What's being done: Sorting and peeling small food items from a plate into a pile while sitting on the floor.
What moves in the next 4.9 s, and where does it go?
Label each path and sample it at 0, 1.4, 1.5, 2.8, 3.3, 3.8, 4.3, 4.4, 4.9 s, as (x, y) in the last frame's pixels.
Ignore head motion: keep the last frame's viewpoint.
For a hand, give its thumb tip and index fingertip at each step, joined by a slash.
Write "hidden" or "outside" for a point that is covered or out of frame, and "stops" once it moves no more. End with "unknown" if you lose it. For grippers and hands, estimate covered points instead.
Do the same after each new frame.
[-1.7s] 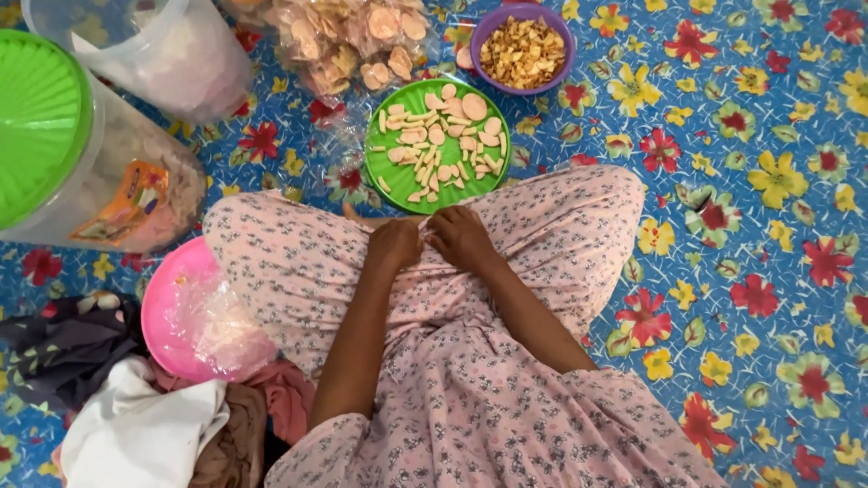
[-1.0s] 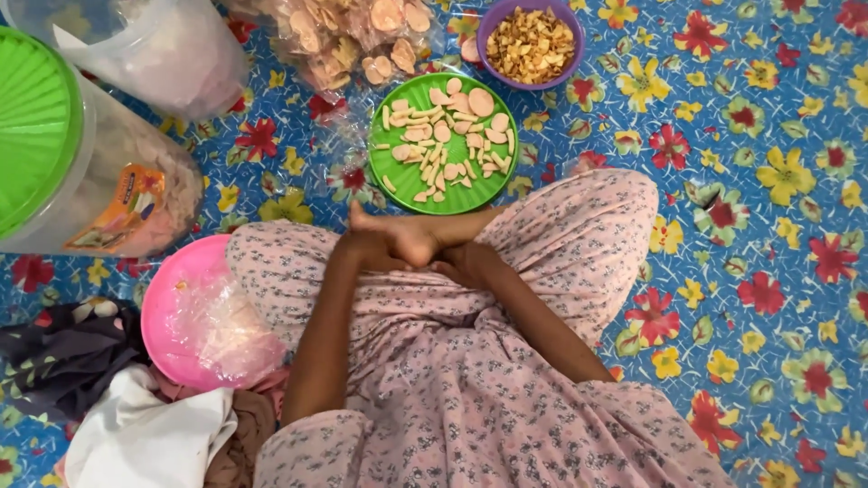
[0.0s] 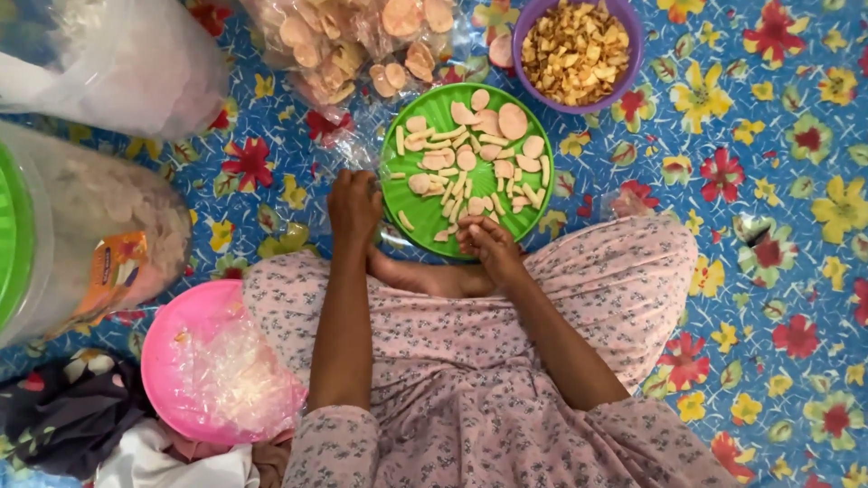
small clear plastic bag: hidden hidden hidden hidden (356, 154) (368, 124) (476, 201) (480, 206) (478, 196)
left hand: (379, 196)/(373, 180) (472, 293)/(470, 292) (462, 300)/(456, 292) (354, 244)/(343, 240) (393, 172)/(384, 157) (390, 135)/(389, 132) (465, 189)/(457, 185) (479, 200)/(471, 196) (467, 195)/(462, 192)
right hand: (473, 226)/(463, 219) (514, 281)/(513, 285) (506, 279)/(506, 281) (471, 266)/(473, 246) (483, 207)/(477, 204) (507, 210)/(502, 203) (484, 220)/(491, 198) (482, 223)/(491, 199) (497, 216)/(500, 207)

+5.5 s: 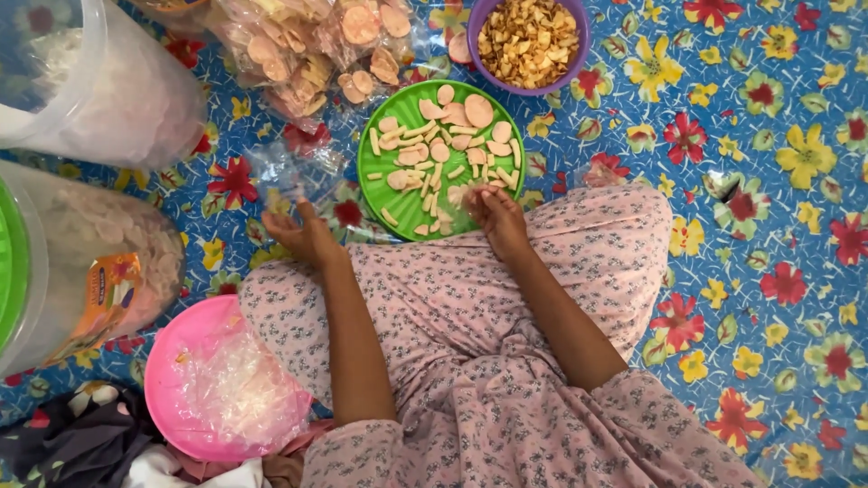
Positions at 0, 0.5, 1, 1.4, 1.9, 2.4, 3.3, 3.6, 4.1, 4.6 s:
small clear plastic bag: (458, 203) (449, 204) (435, 191) (453, 197) (452, 210) (450, 213) stops
left hand: (301, 197)/(265, 211) (436, 212)/(418, 186) (417, 192)/(398, 167) (454, 204)/(448, 196) (451, 213)/(448, 210) (441, 208)/(438, 210) (433, 205)/(432, 196) (450, 222)/(444, 197) (448, 213)/(440, 193) (446, 212)/(438, 194)
right hand: (487, 190)/(482, 187) (474, 198)/(473, 192) (468, 198)/(468, 192) (457, 203)/(459, 199) (448, 219)/(452, 213) (460, 209)/(465, 206) (466, 216)/(459, 206) (463, 216)/(454, 206) (470, 201)/(462, 182) (459, 210)/(459, 197)

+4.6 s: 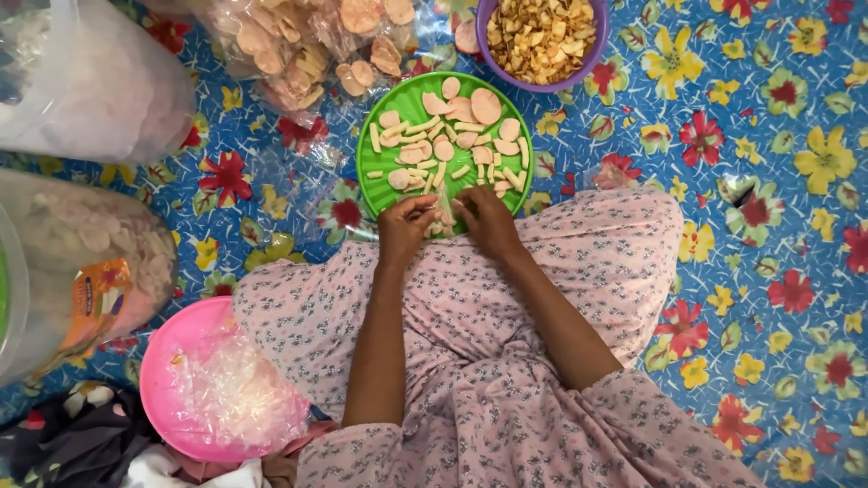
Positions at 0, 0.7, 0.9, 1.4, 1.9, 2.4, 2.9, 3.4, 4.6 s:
small clear plastic bag: (439, 214) (446, 219) (444, 222) (446, 224) (398, 197) (370, 180) (364, 178) (410, 196) (437, 212)
small pink cracker: (457, 203) (450, 215) (447, 219) hidden hidden hidden hidden hidden hidden
handful of pink and yellow crackers: hidden hidden hidden (400, 182) (400, 182) (400, 182) (401, 172) (439, 187) (446, 207)
left hand: (441, 216)/(434, 197) (445, 226)/(436, 205) (446, 230)/(439, 208) (442, 227)/(438, 210) (399, 201)/(388, 189) (366, 192)/(356, 185) (362, 185)/(353, 178) (403, 199)/(396, 189) (447, 228)/(433, 191)
right hand: (455, 214)/(455, 200) (456, 218)/(461, 204) (454, 224)/(456, 213) (458, 217)/(459, 212) (432, 235)/(423, 227) (435, 192)/(427, 182) (401, 190)/(394, 178) (443, 186)/(441, 174) (461, 209)/(461, 201)

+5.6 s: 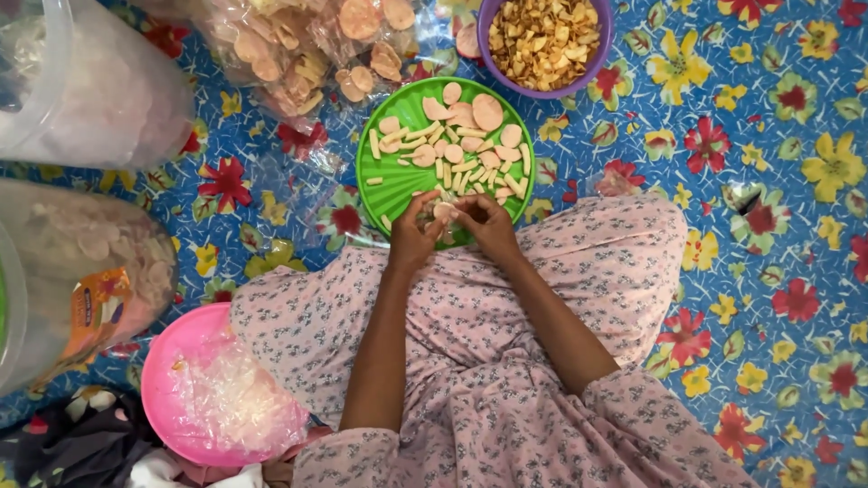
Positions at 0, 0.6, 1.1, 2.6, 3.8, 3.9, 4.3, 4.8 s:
small clear plastic bag: (442, 216) (445, 210) (445, 219) (417, 198) (424, 218) (424, 218) (427, 217) (433, 217)
handful of pink and yellow crackers: (445, 213) (439, 210) (431, 220) (408, 203) (419, 217) (419, 218) (422, 218) (428, 218)
round pink cracker: (454, 153) (454, 153) (454, 153) (436, 154) (452, 209) stops
left hand: (446, 223)/(439, 191) (448, 226)/(445, 201) (442, 234)/(437, 208) (423, 206)/(411, 187) (435, 230)/(427, 202) (436, 230)/(428, 202) (440, 235)/(428, 201) (450, 235)/(437, 199)
right hand: (453, 218)/(458, 205) (459, 211)/(461, 205) (455, 225)/(460, 203) (446, 167)/(446, 149) (459, 210)/(462, 202) stops

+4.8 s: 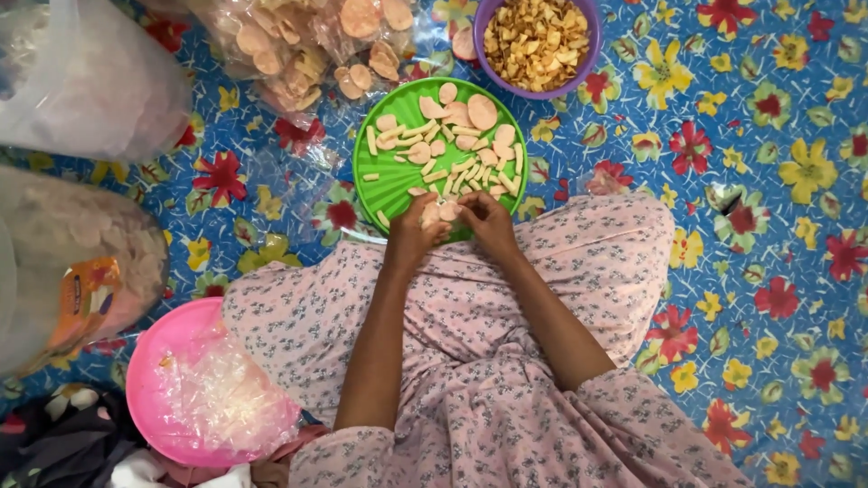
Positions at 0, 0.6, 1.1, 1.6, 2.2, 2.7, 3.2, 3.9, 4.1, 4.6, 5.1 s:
small clear plastic bag: (434, 214) (440, 206) (441, 210) (437, 226) (445, 231) (437, 223) (404, 109) hidden hidden hidden hidden
handful of pink and yellow crackers: (430, 214) (436, 206) (434, 215) (432, 224) (432, 222) (432, 221) (404, 112) hidden hidden hidden hidden
round pink cracker: (449, 210) (444, 205) hidden hidden hidden (439, 228) hidden hidden hidden hidden hidden
left hand: (451, 232)/(438, 196) (444, 204)/(437, 188) (446, 217)/(440, 200) (435, 219)/(435, 213) (446, 225)/(444, 217) (438, 211)/(435, 212) (377, 105)/(377, 106) (313, 135)/(304, 126) (248, 186)/(239, 176) (288, 193)/(259, 180) (292, 192)/(263, 186)
right hand: (455, 210)/(458, 203) (456, 203)/(459, 196) (450, 214)/(447, 209) (448, 224)/(452, 212) (451, 229)/(453, 224) (451, 220)/(459, 221) (458, 207)/(456, 195) (447, 214)/(445, 206) (444, 216)/(441, 209) (441, 227)/(438, 221) (440, 232)/(438, 226)

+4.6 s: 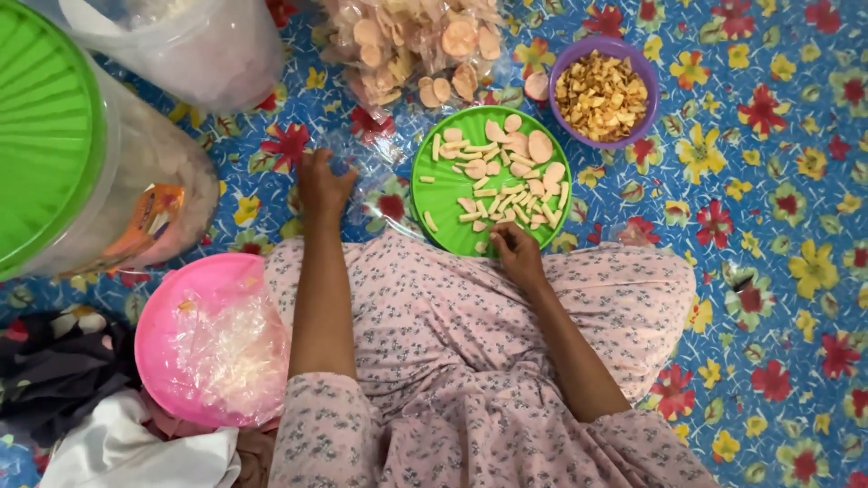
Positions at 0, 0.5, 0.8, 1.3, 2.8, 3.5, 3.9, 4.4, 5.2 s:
small clear plastic bag: (330, 163) (330, 163) (330, 163) (330, 163) (411, 191) (475, 232) (472, 224) (474, 222) (486, 226)
left hand: (354, 174)/(333, 155) (358, 174)/(334, 162) (349, 170)/(333, 159) (335, 163)/(351, 131) (420, 177)/(417, 176) (470, 223)/(471, 219) (463, 212)/(463, 198) (467, 204)/(470, 193) (485, 228)/(484, 223)
right hand: (491, 236)/(490, 230) (490, 241)/(488, 235) (490, 242)/(488, 235) (491, 239)/(489, 232) (505, 224)/(502, 218) (500, 229)/(496, 224) stops

